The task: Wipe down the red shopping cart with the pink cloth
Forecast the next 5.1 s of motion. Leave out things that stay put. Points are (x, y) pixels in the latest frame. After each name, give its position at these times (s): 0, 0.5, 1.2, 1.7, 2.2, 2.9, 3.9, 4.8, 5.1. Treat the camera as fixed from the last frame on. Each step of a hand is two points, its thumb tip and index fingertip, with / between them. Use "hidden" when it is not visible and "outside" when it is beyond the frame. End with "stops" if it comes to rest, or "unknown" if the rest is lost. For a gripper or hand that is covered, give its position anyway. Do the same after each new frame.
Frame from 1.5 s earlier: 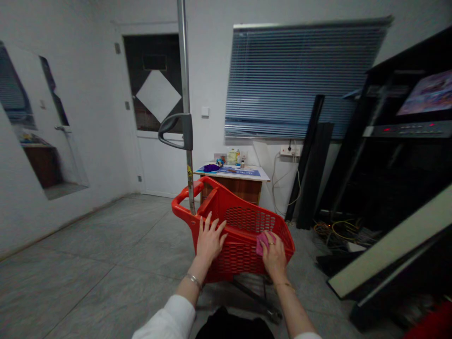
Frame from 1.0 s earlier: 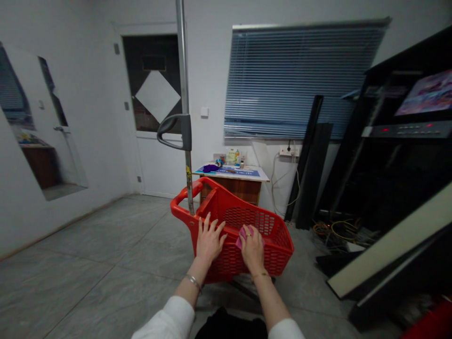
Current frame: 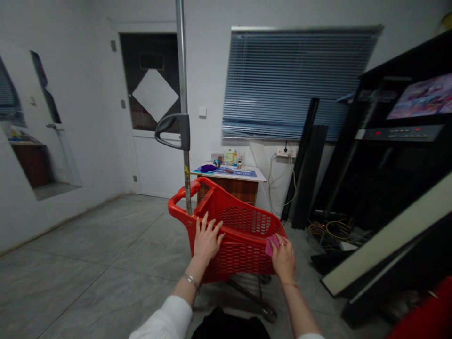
pink cloth: (272, 245) (244, 238) (243, 235) (245, 236) (275, 245) (276, 244) (260, 242) (240, 237) (254, 240)
right hand: (273, 242)/(275, 234) (244, 237)/(245, 227) (241, 236)/(242, 225) (246, 236)/(248, 227) (273, 241)/(278, 235) (276, 241)/(280, 235) (259, 240)/(261, 231) (241, 237)/(242, 227) (254, 241)/(255, 231)

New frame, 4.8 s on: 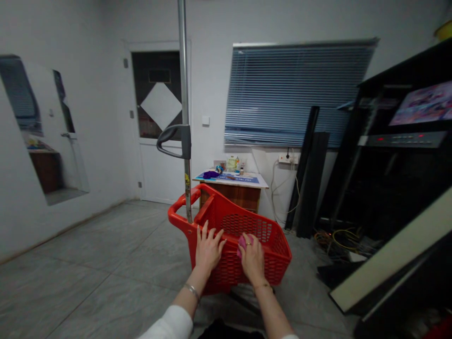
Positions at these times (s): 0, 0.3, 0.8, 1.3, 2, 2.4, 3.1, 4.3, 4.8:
pink cloth: (242, 245) (257, 248) (239, 242) (279, 253) (276, 252) (239, 244) (239, 244) (274, 250) (239, 245)
right hand: (243, 245)/(244, 234) (257, 250)/(258, 239) (241, 244)/(242, 233) (280, 253)/(282, 244) (277, 252)/(278, 242) (239, 245)/(240, 233) (241, 244)/(242, 233) (274, 249)/(276, 240) (239, 246)/(240, 234)

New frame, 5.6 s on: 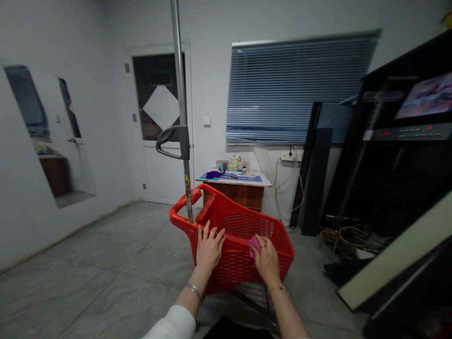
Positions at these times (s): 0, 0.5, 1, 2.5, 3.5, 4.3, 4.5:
pink cloth: (254, 246) (240, 242) (271, 247) (264, 246) (239, 242) (234, 238) (255, 244)
right hand: (255, 246)/(256, 235) (240, 243)/(240, 232) (271, 246)/(273, 238) (263, 245)/(265, 236) (238, 242)/(239, 231) (234, 240)/(235, 229) (256, 245)/(256, 234)

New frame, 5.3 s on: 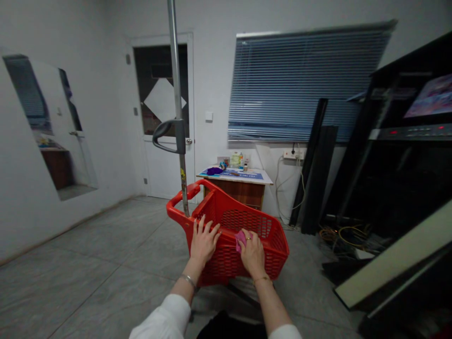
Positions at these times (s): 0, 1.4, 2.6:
pink cloth: (241, 240) (254, 242) (253, 244)
right hand: (242, 240)/(243, 229) (253, 239)/(255, 231) (255, 242)/(257, 233)

